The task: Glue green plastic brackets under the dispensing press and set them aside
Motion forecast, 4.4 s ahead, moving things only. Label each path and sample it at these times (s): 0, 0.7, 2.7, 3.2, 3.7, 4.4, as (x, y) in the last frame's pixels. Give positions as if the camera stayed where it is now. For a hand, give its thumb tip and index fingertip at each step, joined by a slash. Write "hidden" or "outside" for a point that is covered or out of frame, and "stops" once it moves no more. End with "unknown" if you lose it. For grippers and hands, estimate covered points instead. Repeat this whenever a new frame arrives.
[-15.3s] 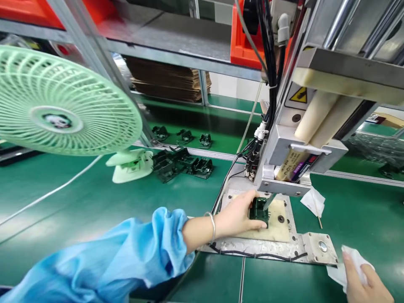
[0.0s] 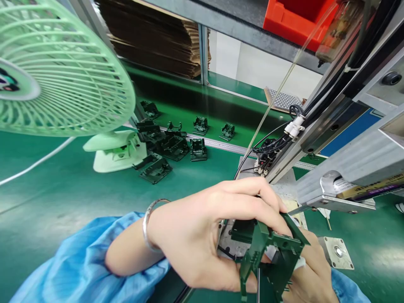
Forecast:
green plastic bracket: (268, 257) (268, 240) (251, 127) hidden hidden hidden
green plastic bracket: (228, 130) (228, 130) hidden hidden (246, 187) (280, 212)
white wiping cloth: (297, 261) (291, 259) hidden hidden (347, 230) (349, 232)
left hand: outside/(296, 259) outside/(297, 227) (254, 131)/(250, 123) (247, 131)/(243, 124) (250, 188)/(247, 169) (284, 228)/(274, 206)

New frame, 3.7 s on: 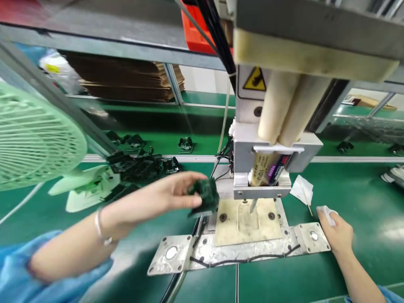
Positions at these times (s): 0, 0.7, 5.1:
green plastic bracket: (204, 196) (249, 212) hidden
left hand: (205, 196)/(210, 178) (256, 227)/(248, 207) (217, 182)/(218, 181)

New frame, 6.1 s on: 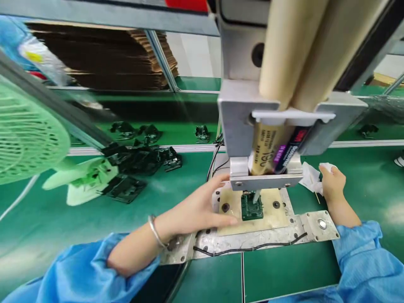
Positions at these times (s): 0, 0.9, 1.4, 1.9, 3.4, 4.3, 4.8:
green plastic bracket: (252, 205) (204, 215) (194, 259) (217, 273) hidden hidden hidden
green plastic bracket: (202, 133) (202, 133) (202, 133) (202, 133) hidden (191, 163) (241, 238)
white wiping cloth: (326, 169) (323, 171) hidden hidden hidden hidden (353, 237)
left hand: (233, 217)/(236, 179) (205, 235)/(201, 198) outside/(150, 245) outside/(184, 260) (232, 139)/(221, 120) (191, 175)/(188, 151) (247, 241)/(245, 213)

